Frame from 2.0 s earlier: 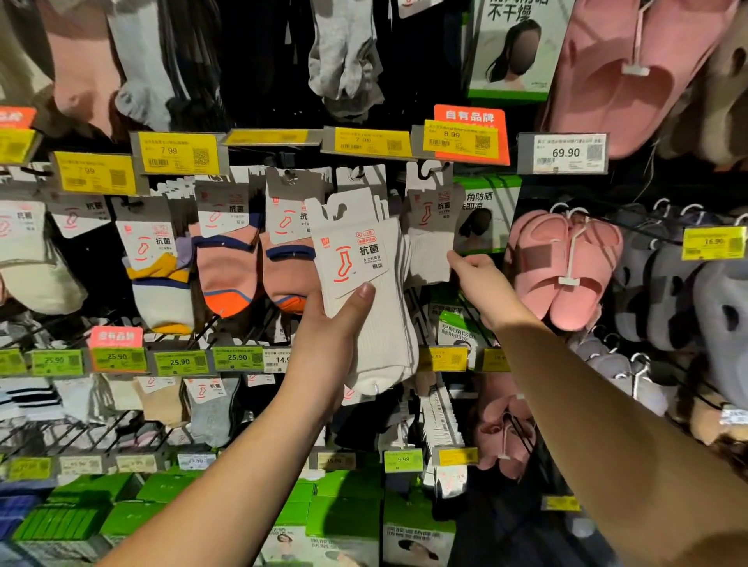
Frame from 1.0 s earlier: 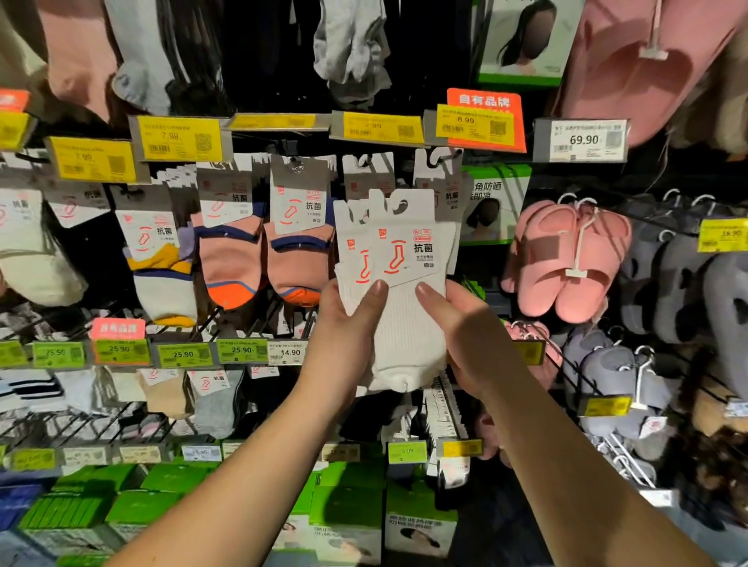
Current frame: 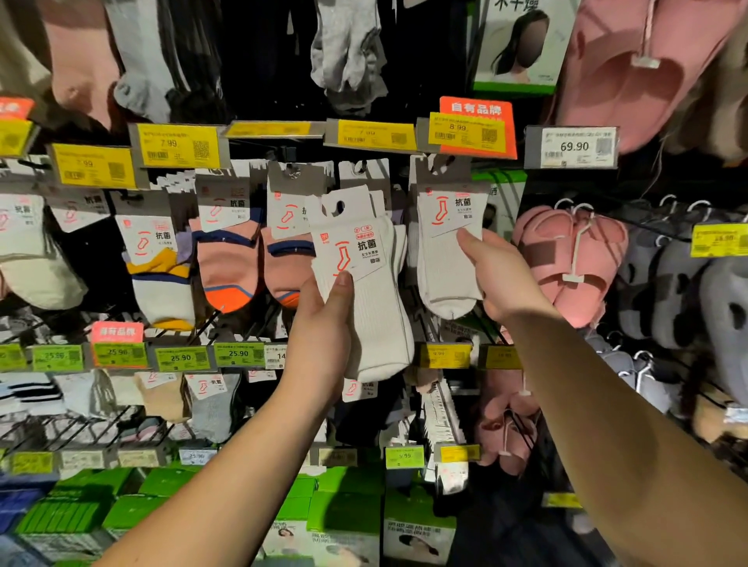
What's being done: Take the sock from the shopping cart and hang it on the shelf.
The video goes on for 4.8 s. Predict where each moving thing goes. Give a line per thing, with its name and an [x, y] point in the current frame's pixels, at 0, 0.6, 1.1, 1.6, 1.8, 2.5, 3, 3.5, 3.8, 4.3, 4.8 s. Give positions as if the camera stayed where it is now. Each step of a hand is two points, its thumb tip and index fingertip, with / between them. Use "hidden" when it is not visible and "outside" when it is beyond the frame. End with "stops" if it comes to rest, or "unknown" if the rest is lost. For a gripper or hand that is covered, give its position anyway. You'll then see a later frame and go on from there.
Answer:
white sock pair with card label: [450, 243] [435, 233] [440, 221] [440, 221] [440, 221] hidden hidden hidden hidden hidden hidden
white sock pair with card label: [366, 289] [381, 293] [385, 301] [414, 298] [418, 302] [488, 243] [468, 239] [450, 231] [449, 215] [449, 215] hidden
white sock pair with card label: hidden hidden hidden hidden [357, 272] [374, 287] [382, 291] [381, 287] [375, 290] [419, 293] [449, 248]
left hand: [346, 270]/[347, 261] [346, 278]/[347, 262] [351, 288]/[354, 272] [388, 292]/[369, 287] [389, 281]/[375, 280] [358, 275]/[365, 273] [363, 277]/[372, 272] [362, 273]/[372, 269] [358, 274]/[367, 271] [404, 276]/[412, 274] [439, 229]/[438, 243]
right hand: [457, 231]/[445, 228] [445, 224]/[454, 242] [429, 279]/[419, 290] [413, 305]/[403, 303] [419, 300]/[404, 298] [474, 225]/[458, 231] [460, 225]/[453, 239] [448, 222]/[454, 241] [472, 250]/[475, 264] [440, 273]/[427, 285] [470, 214]/[453, 222]

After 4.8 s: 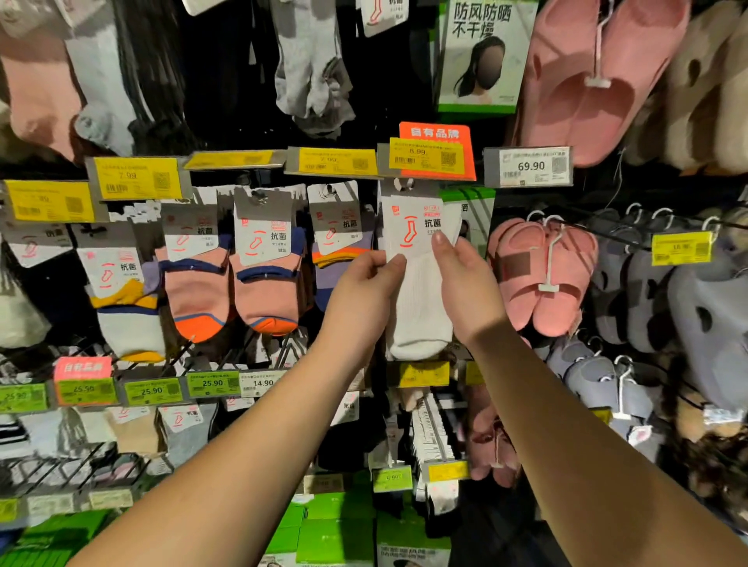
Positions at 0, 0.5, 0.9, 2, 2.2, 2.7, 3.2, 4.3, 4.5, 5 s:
white sock pair with card label: [417, 269] [414, 260] [405, 253] hidden hidden hidden hidden hidden hidden [365, 262]
white sock pair with card label: hidden hidden hidden outside outside outside outside outside outside [410, 449]
left hand: [405, 251]/[405, 264] [398, 270]/[390, 261] [395, 281]/[395, 260] outside outside outside outside outside outside [426, 451]/[427, 431]
right hand: [436, 234]/[420, 243] [428, 230]/[441, 261] [422, 230]/[432, 258] outside outside outside outside outside outside [422, 455]/[434, 442]

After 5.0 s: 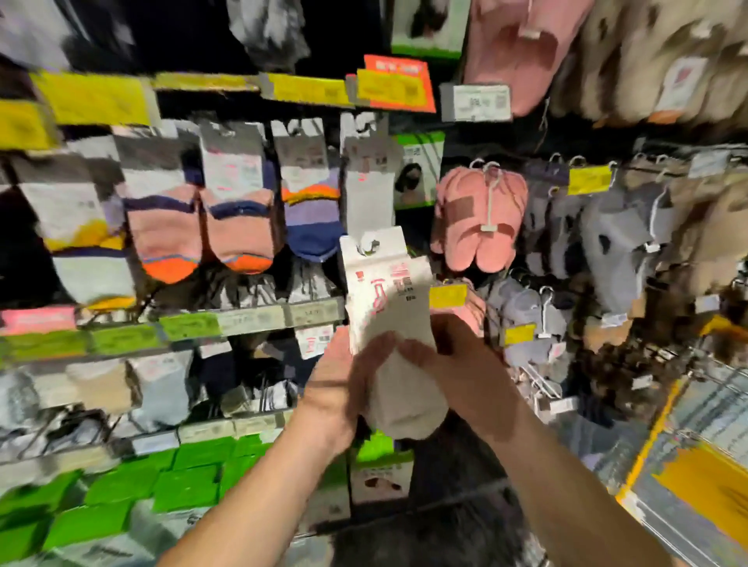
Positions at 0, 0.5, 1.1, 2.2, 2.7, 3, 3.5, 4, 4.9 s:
white sock pair with card label: [394, 333] [358, 276] [388, 192] [368, 187] [355, 173] [355, 173] hidden hidden hidden
white sock pair with card label: hidden [301, 284] [302, 255] [304, 256] [317, 272] [328, 267] [386, 201] [376, 194] [369, 161]
white sock pair with card label: hidden hidden hidden hidden hidden hidden [298, 237] [302, 232] [341, 237]
left hand: [405, 338]/[403, 327] [320, 278]/[324, 264] [296, 243]/[306, 232] [297, 239]/[303, 228] [316, 263]/[318, 250] [324, 252]/[327, 247] [286, 237]/[301, 230] [288, 226]/[304, 221] [323, 229]/[336, 230]
right hand: [402, 342]/[410, 333] [372, 272]/[359, 280] [400, 182]/[395, 185] [378, 194]/[392, 215] [329, 279]/[345, 275] [341, 269]/[339, 268] [400, 201]/[396, 202] [385, 186]/[388, 200] [380, 224]/[360, 240]

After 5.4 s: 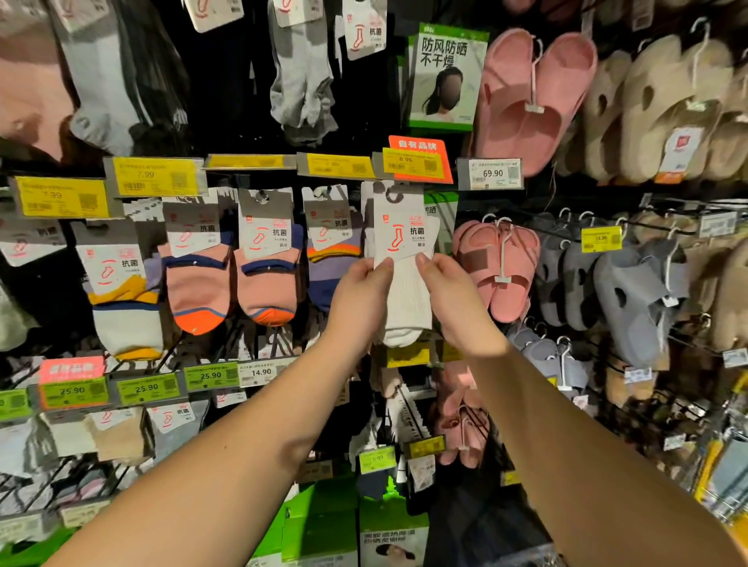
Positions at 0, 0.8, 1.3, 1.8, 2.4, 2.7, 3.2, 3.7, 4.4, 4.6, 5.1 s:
white sock pair with card label: [404, 264] [391, 252] [393, 249] [377, 243] stops
white sock pair with card label: hidden hidden hidden hidden outside outside outside outside outside outside [500, 411]
left hand: [388, 255]/[397, 268] [378, 264]/[367, 258] [378, 280]/[369, 270] [503, 422]/[510, 427] outside outside outside outside outside outside/[744, 535] [513, 431]/[499, 406]
right hand: [416, 254]/[409, 274] [404, 238]/[415, 258] [405, 253]/[417, 270] [533, 448]/[532, 454] outside outside outside outside outside outside/[732, 534] [513, 410]/[517, 402]

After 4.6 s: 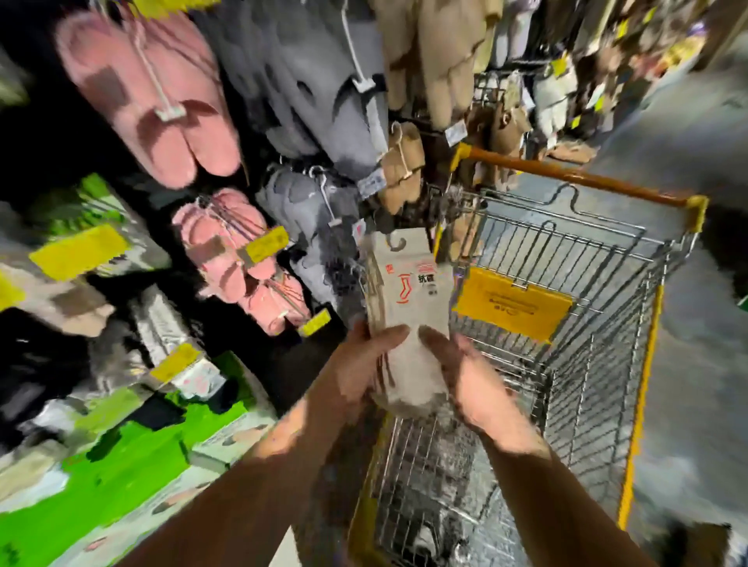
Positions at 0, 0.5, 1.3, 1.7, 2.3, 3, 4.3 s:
white sock pair with card label: [411, 318] outside outside outside outside outside hidden
left hand: [410, 334]/[411, 320] outside outside outside outside outside outside
right hand: [414, 332]/[405, 323] outside outside outside outside outside outside

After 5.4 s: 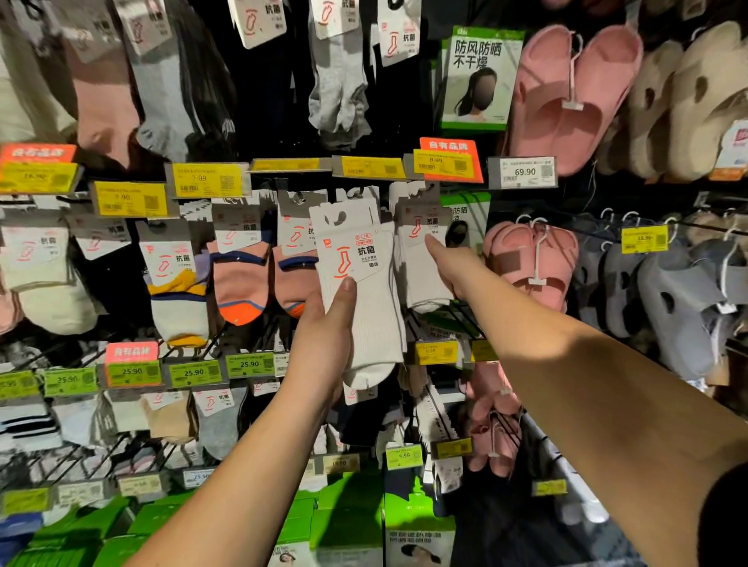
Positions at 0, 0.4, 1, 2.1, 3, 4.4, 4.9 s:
white sock pair with card label: [361, 295] [357, 297] [382, 302] [439, 257] [420, 246] hidden hidden
white sock pair with card label: hidden hidden hidden [369, 286] [368, 282] [439, 255] [421, 248]
left hand: [345, 275]/[347, 275] [344, 278]/[346, 275] [364, 294]/[371, 291] [357, 285]/[358, 282] [356, 280]/[356, 278] [426, 250]/[425, 264] [402, 267]/[399, 255]
right hand: [424, 234]/[445, 257] [427, 235]/[452, 261] [407, 285]/[407, 293] [453, 238]/[448, 243] [431, 235]/[443, 258] [445, 231]/[444, 245] [428, 231]/[443, 243]

